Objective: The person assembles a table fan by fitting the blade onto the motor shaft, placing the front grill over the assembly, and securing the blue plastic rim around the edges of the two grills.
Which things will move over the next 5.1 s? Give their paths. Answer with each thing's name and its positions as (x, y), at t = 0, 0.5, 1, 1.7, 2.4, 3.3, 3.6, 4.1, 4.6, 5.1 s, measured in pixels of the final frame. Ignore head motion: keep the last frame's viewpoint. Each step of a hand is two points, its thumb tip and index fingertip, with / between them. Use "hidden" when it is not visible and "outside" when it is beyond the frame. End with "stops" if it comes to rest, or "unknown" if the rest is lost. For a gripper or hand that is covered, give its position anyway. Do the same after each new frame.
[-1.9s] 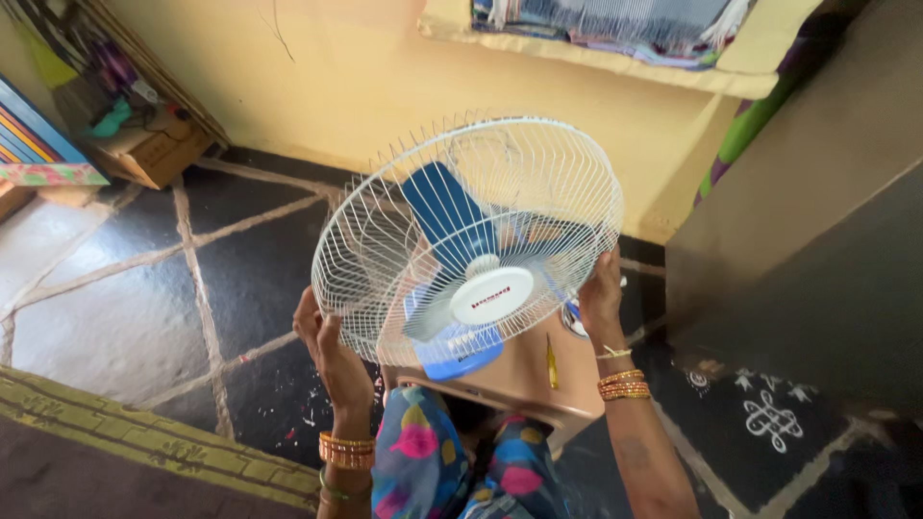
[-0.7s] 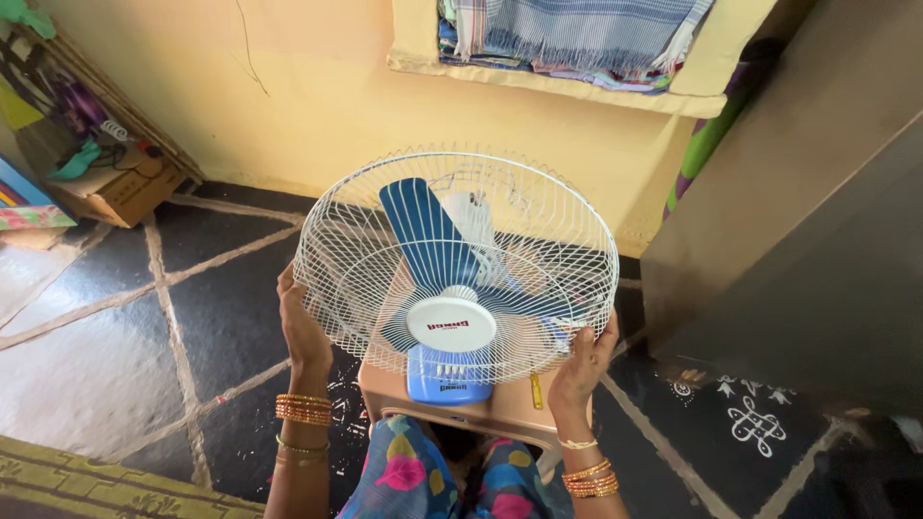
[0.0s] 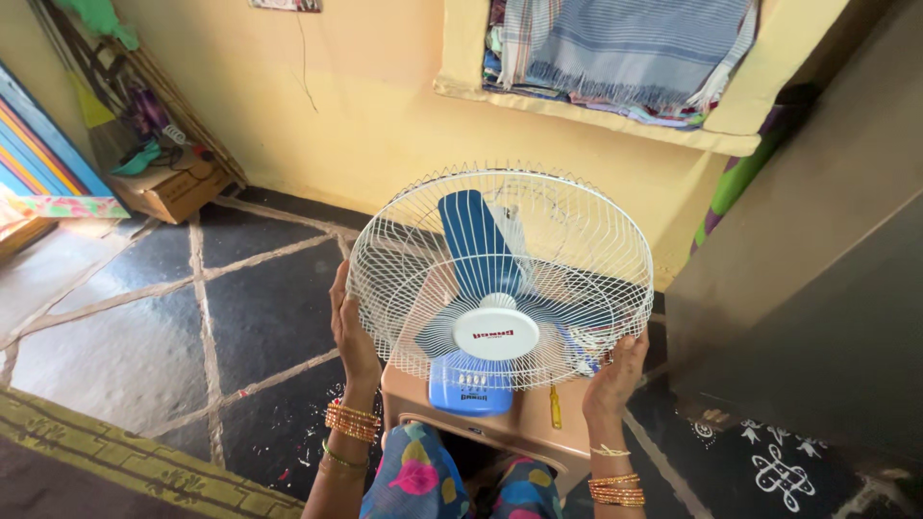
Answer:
left hand: (349, 295)/(347, 263) (351, 296)/(346, 262) (345, 290)/(346, 256) (352, 268)/(350, 244) (365, 240)/(362, 224) (366, 229)/(367, 211) (365, 233)/(367, 213) (462, 185)/(469, 176) (472, 186)/(471, 184) (478, 174)/(480, 178)
right hand: (630, 337)/(637, 315) (628, 339)/(629, 316) (637, 340)/(638, 314) (637, 344)/(646, 320) (633, 341)/(645, 316) (633, 344)/(646, 323) stops

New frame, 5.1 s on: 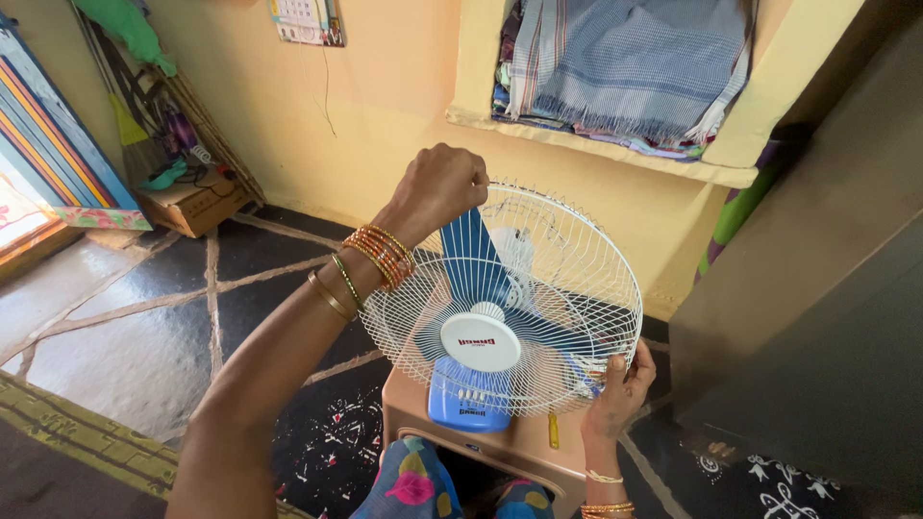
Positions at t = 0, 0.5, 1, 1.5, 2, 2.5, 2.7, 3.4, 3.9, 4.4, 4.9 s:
blue plastic rim ring: (582, 377) (582, 377) (582, 377) (582, 377) (582, 377) (582, 377) (586, 377) (595, 346) (659, 331) (745, 429) (589, 478)
left hand: (478, 188)/(480, 192) (482, 187)/(484, 189) (481, 185)/(484, 186) (484, 199)/(495, 188) (478, 213)/(487, 197) (484, 205)/(487, 193) (481, 206)/(486, 192) (478, 204)/(482, 194) (473, 203)/(478, 192) (481, 204)/(485, 195) (499, 206)/(500, 196)
right hand: (617, 358)/(633, 341) (620, 355)/(634, 338) (619, 356)/(633, 338) (619, 358)/(633, 339) (645, 373)/(643, 345) (586, 412)/(610, 390) (596, 407)/(609, 400) (609, 375)/(613, 364) (677, 346)/(681, 349) (798, 400)/(821, 376) (730, 427)/(725, 397)

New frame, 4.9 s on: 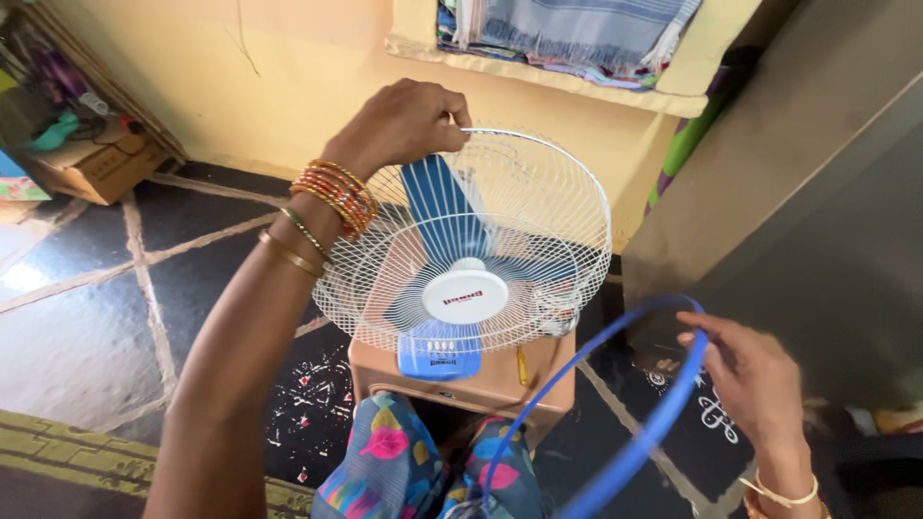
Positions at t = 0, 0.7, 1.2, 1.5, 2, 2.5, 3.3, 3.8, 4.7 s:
white wire front fan grill: (463, 262) (458, 265) (446, 273) (450, 271) (453, 263) stops
blue plastic rim ring: (591, 418) (428, 356) (477, 261) (444, 289) (444, 265) (457, 294) (454, 263) (443, 263) (409, 247)
left hand: (457, 140)/(457, 130) (460, 141)/(460, 129) (443, 146)/(449, 140) (439, 148)/(454, 138) (451, 139)/(459, 132) (453, 137)/(459, 138) (459, 143)/(467, 138) (464, 140)/(460, 119) (344, 301)/(330, 294)
right hand: (692, 341)/(687, 315) (542, 241)/(529, 208) (573, 116)/(567, 114) (565, 146)/(559, 142) (548, 146)/(554, 141) (532, 131)/(547, 117) (516, 141)/(499, 127) (513, 145)/(507, 132) (515, 141)/(508, 127)

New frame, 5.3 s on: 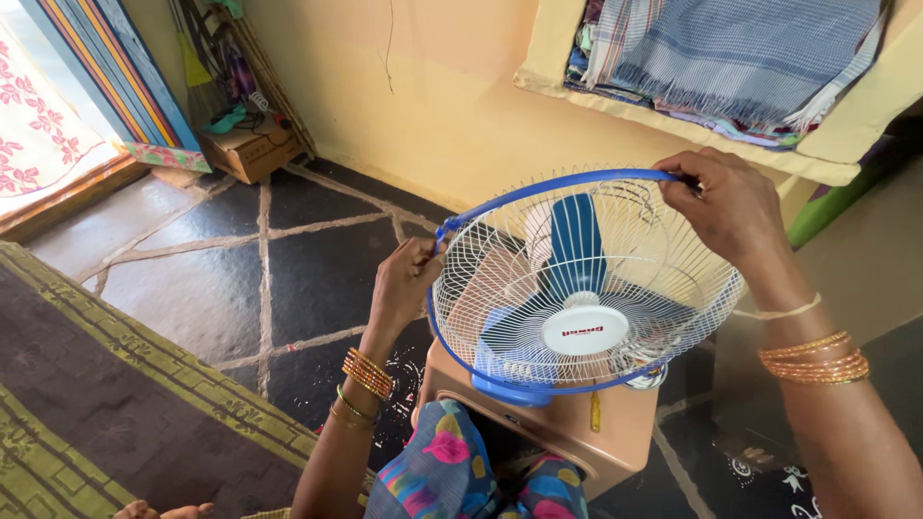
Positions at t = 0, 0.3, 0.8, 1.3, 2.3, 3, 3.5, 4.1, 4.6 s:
white wire front fan grill: (586, 297) (587, 297) (582, 301) (532, 400) (532, 400) (593, 334) (579, 288) (575, 294) (576, 298)
blue plastic rim ring: (584, 281) (586, 280) (579, 281) (557, 304) (555, 375) (591, 357) (572, 300) (577, 289) (582, 286)
left hand: (440, 258)/(439, 246) (446, 260)/(439, 249) (446, 247)/(434, 244) (439, 281)/(418, 269) (435, 350)/(417, 339) (457, 244)/(465, 243) (465, 174)/(468, 178) (468, 178)/(466, 183) (464, 182)/(468, 182)
right hand: (662, 185)/(662, 172) (671, 182)/(672, 168) (669, 185)/(677, 169) (654, 192)/(659, 172) (685, 327)/(676, 306) (790, 308)/(794, 283) (751, 234)/(756, 217) (743, 248)/(758, 226) (748, 253)/(771, 233)

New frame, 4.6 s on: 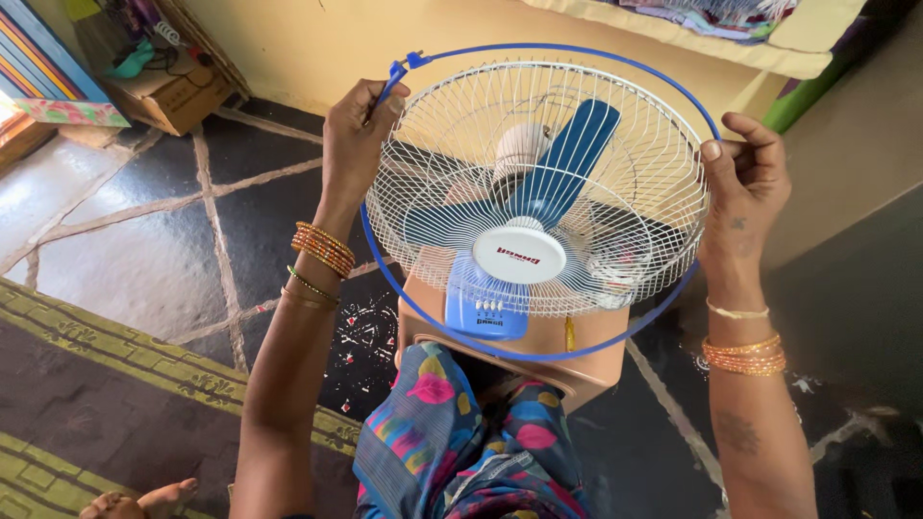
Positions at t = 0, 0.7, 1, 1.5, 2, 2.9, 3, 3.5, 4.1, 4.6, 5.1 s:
white wire front fan grill: (529, 213) (530, 214) (531, 214) (526, 215) (528, 217) (519, 239) (518, 239) (520, 240) (525, 245) (527, 240) (530, 228)
left hand: (399, 97)/(404, 97) (395, 109)/(391, 111) (357, 179)/(360, 161) (443, 299)/(456, 288) (446, 297)/(451, 291) (446, 295)/(465, 276) (448, 295)/(464, 280) (442, 291)/(453, 279) (439, 304)/(448, 290) (438, 299)/(452, 286) (434, 292)/(451, 278)
right hand: (707, 146)/(730, 122) (705, 147)/(739, 125) (706, 148)/(739, 127) (704, 146)/(730, 129) (706, 150)/(724, 138) (727, 156)/(737, 140) (729, 155)/(739, 139) (730, 150)/(737, 136) (743, 154)/(754, 140) (742, 166)/(772, 136) (729, 175)/(756, 144)

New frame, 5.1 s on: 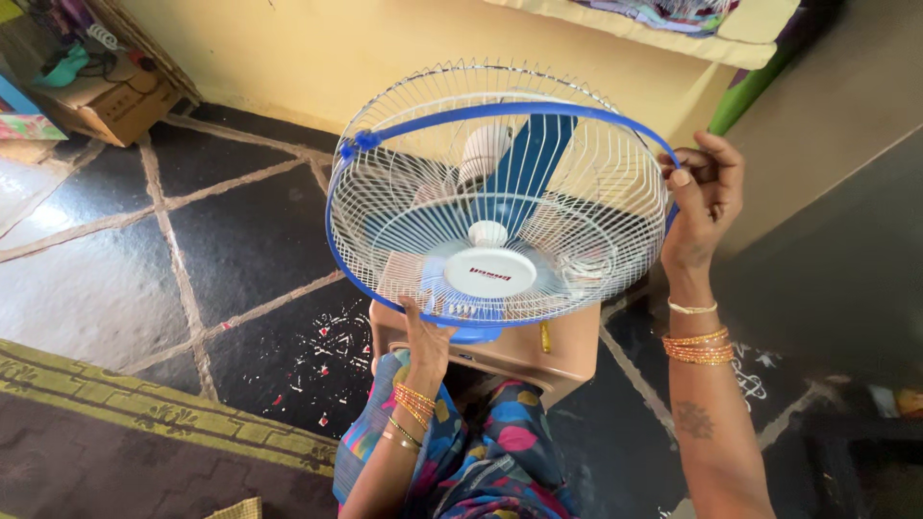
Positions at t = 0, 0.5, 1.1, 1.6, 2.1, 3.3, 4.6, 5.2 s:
white wire front fan grill: (495, 231) (497, 225) (454, 211) (475, 222) (463, 219) (470, 219) (489, 215) (491, 217)
blue plastic rim ring: (502, 215) (502, 212) (453, 192) (476, 206) (465, 202) (470, 209) (436, 336) (452, 360)
left hand: (402, 303)/(420, 285) (395, 299)/(415, 289) (370, 292)/(383, 283) (381, 303)/(405, 292) (380, 303)/(407, 287) (384, 301)/(402, 292) (393, 301)/(399, 291) (393, 303)/(395, 286)
right hand: (681, 171)/(704, 139) (686, 241)/(692, 210) (689, 427)/(677, 400) (778, 347)/(768, 325) (535, 327)/(530, 313) (520, 320)/(521, 311) (485, 326)/(494, 306) (489, 324)/(505, 304)

